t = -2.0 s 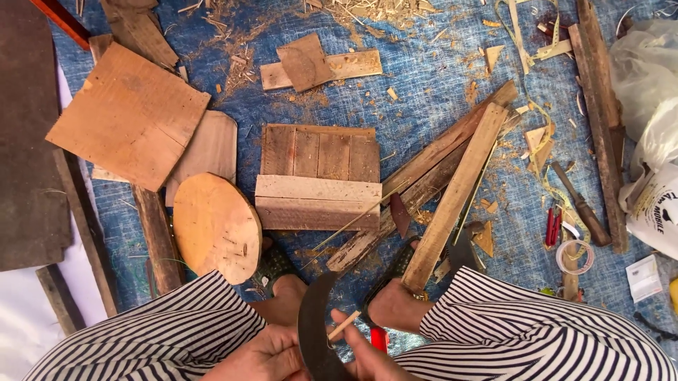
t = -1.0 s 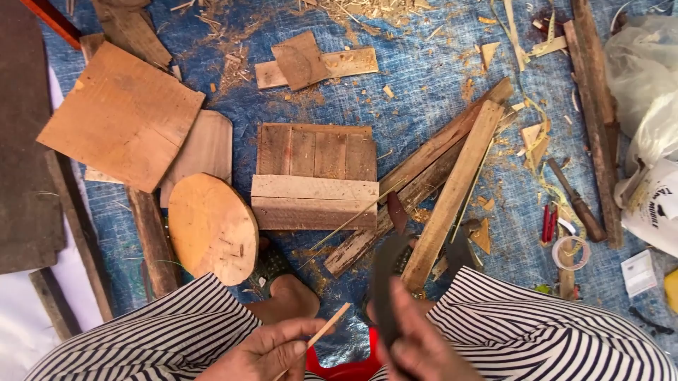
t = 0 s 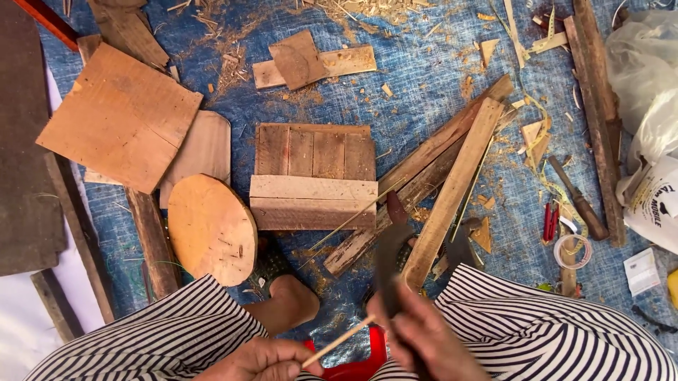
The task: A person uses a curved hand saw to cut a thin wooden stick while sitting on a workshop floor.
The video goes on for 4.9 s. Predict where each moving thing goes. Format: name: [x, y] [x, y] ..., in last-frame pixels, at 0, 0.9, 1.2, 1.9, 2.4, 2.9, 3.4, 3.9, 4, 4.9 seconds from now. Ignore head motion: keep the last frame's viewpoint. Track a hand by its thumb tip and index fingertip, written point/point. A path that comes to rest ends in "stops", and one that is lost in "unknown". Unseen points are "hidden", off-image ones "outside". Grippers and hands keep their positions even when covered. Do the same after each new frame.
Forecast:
dark curved hooked blade: [388, 296] [353, 320] [359, 312] [327, 335] [399, 296] [406, 288] [364, 330] [380, 321] [326, 345] [409, 300]
thin wooden stick: [323, 351] [328, 335] [323, 341] [323, 338] [320, 347] [292, 319] [315, 349] [344, 332] [350, 326] [325, 335]
left hand: [297, 360]/[317, 365] [310, 348]/[322, 357] [306, 355]/[317, 362] [304, 351]/[328, 338] [296, 361]/[325, 349] [282, 339]/[301, 339] [324, 348]/[325, 341] [317, 354]/[327, 366] [320, 348]/[325, 367] [293, 354]/[302, 372]
right hand: [393, 336]/[375, 296] [372, 346]/[357, 302] [369, 357]/[344, 325] [355, 366]/[346, 307] [400, 329]/[382, 279] [410, 314]/[398, 267] [384, 356]/[349, 321] [388, 361]/[376, 297] outside/[341, 317] [409, 336]/[388, 282]

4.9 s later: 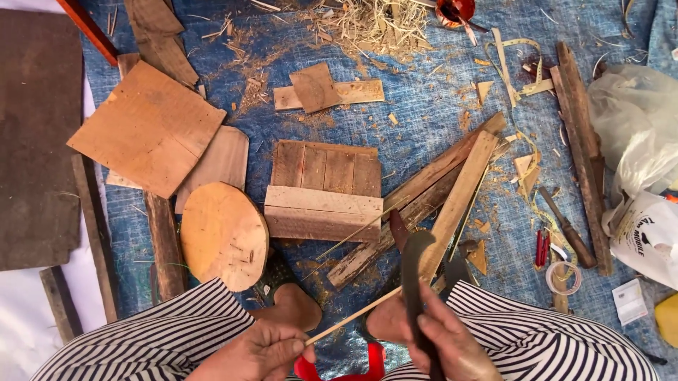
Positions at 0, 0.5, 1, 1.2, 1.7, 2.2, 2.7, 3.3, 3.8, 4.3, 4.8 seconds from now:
dark curved hooked blade: [412, 296] [402, 297] [383, 307] [327, 332] [311, 340] [336, 327] [354, 310] [370, 306] [312, 331] [335, 324] [366, 309]
thin wooden stick: [334, 328] [333, 329] [335, 326] [347, 324] [344, 330] [349, 323] [327, 329] [327, 324] [339, 326] [333, 333] [323, 331]
left hand: [303, 345]/[311, 363] [304, 345]/[313, 360] [306, 351]/[314, 361] [303, 353]/[305, 365] [305, 359]/[310, 365] [301, 359]/[324, 341] [297, 358]/[304, 349] [307, 344]/[317, 340] [314, 349]/[316, 355] [304, 353]/[315, 352] [299, 352]/[314, 348]
right hand: [413, 328]/[393, 281] [408, 328]/[387, 285] [392, 339]/[371, 309] [360, 367]/[344, 321] [351, 378]/[333, 322] [363, 364]/[344, 318] [378, 356]/[357, 314] [381, 337]/[385, 278] [346, 375]/[329, 313] [359, 358]/[346, 303] [381, 348]/[368, 295]

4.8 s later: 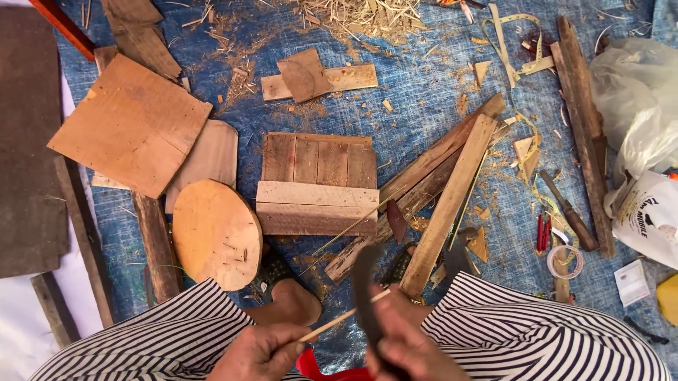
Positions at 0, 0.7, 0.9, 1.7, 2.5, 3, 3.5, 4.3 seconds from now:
dark curved hooked blade: [364, 307] [400, 296] [308, 334] [343, 315] [383, 303] [384, 302] [354, 312] [349, 310]
thin wooden stick: [321, 329] [314, 323] [337, 327] [322, 331] [334, 333] [335, 331] [332, 332] [327, 333]
left hand: [296, 351]/[312, 346] [286, 348]/[303, 336] [301, 355]/[310, 358] [291, 357]/[309, 335] [318, 350]/[330, 360] [317, 346]/[328, 359] [314, 344]/[320, 360] [305, 346]/[316, 361]
right hand: [381, 348]/[367, 291] [411, 330]/[388, 292] [346, 377]/[326, 319] [366, 351]/[346, 313] [390, 342]/[364, 307] [394, 337]/[371, 301] [367, 358]/[346, 315] [368, 359]/[349, 307]

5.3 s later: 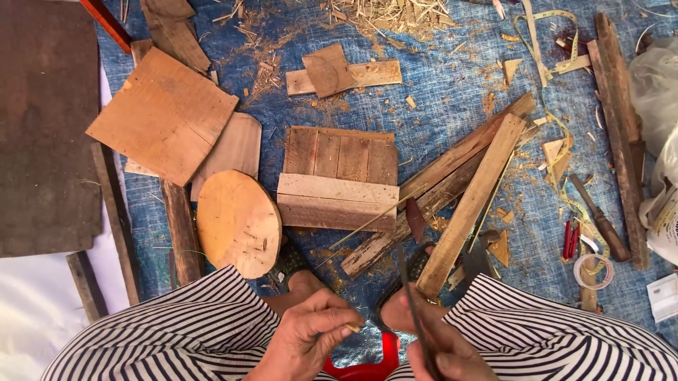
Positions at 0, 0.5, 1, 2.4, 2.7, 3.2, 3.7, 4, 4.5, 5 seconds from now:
dark curved hooked blade: [414, 312] [385, 323] [537, 236] [410, 240] [409, 238] [407, 238] [395, 234] [397, 233] [407, 230] [407, 231]
thin wooden stick: [352, 328] [360, 327] [361, 218] [389, 223] [389, 222] [390, 222] [385, 223] [384, 225] [384, 213] [384, 214]
left hand: [353, 330]/[363, 323] [354, 335]/[361, 321] [363, 232]/[364, 219] [389, 229]/[391, 220] [389, 229]/[392, 220] [388, 227]/[390, 219] [387, 230]/[389, 223] [384, 229]/[385, 223] [385, 225]/[389, 217] [387, 226]/[389, 218]
right hand: [435, 355]/[402, 300] [427, 360]/[377, 320] [566, 297]/[476, 207] [422, 243]/[399, 220] [423, 241]/[398, 224] [414, 241]/[396, 217] [402, 255]/[388, 220] [412, 247]/[391, 220] [426, 238]/[422, 273] [424, 241]/[413, 263]

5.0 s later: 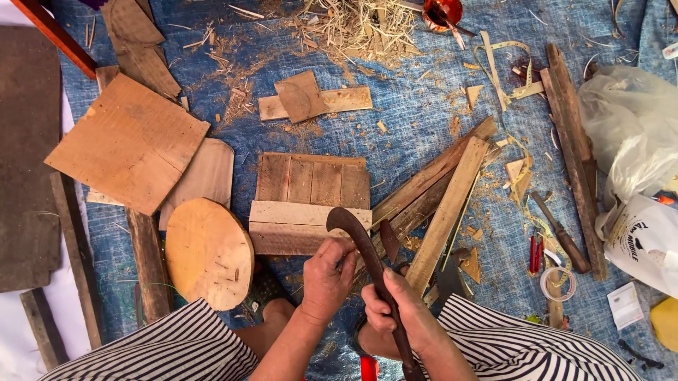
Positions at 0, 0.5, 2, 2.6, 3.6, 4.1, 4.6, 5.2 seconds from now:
dark curved hooked blade: [372, 260] [375, 261] [375, 261] [366, 264] [370, 260] [358, 261] [366, 261] [360, 261]
right hand: [389, 270]/[379, 293] [388, 272]/[378, 299] [388, 271]/[385, 309] [371, 282]/[363, 246] [384, 271]/[356, 270] [369, 283]/[362, 242] [378, 271]/[351, 251] [366, 279]/[356, 243]

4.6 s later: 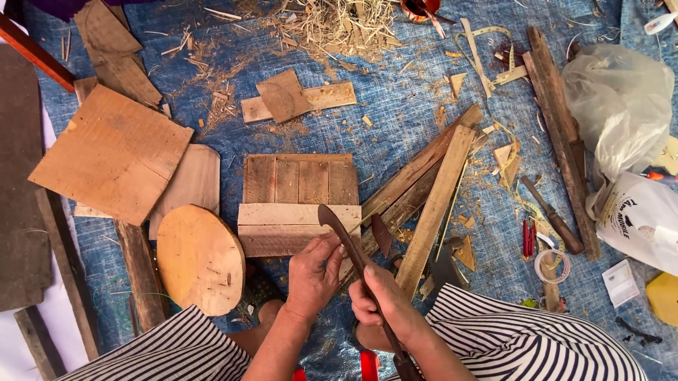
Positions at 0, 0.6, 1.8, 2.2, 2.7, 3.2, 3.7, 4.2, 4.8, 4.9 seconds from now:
dark curved hooked blade: [355, 256] [349, 257] [348, 259] [353, 250] [356, 256] [387, 270] [364, 284] [358, 275] [382, 286] [348, 304]
thin wooden stick: [341, 242] [340, 243] [338, 243] [341, 239] [342, 243] [370, 264] hidden hidden [325, 276] [340, 268]
left hand: [339, 250]/[341, 238] [339, 250]/[342, 238] [333, 252]/[337, 239] [335, 244]/[336, 231] [333, 248]/[329, 234] [335, 272]/[345, 253] [359, 313]/[340, 273] [259, 247]/[275, 236] [329, 273]/[338, 287] [340, 334]/[347, 347]
right hand: [366, 266]/[339, 248] [355, 275]/[345, 239] [354, 276]/[341, 242] [361, 267]/[345, 235] [363, 263]/[349, 237] [421, 301]/[374, 271] [381, 312]/[353, 273] [360, 287]/[356, 259] [411, 344]/[377, 286] [382, 354]/[359, 300]

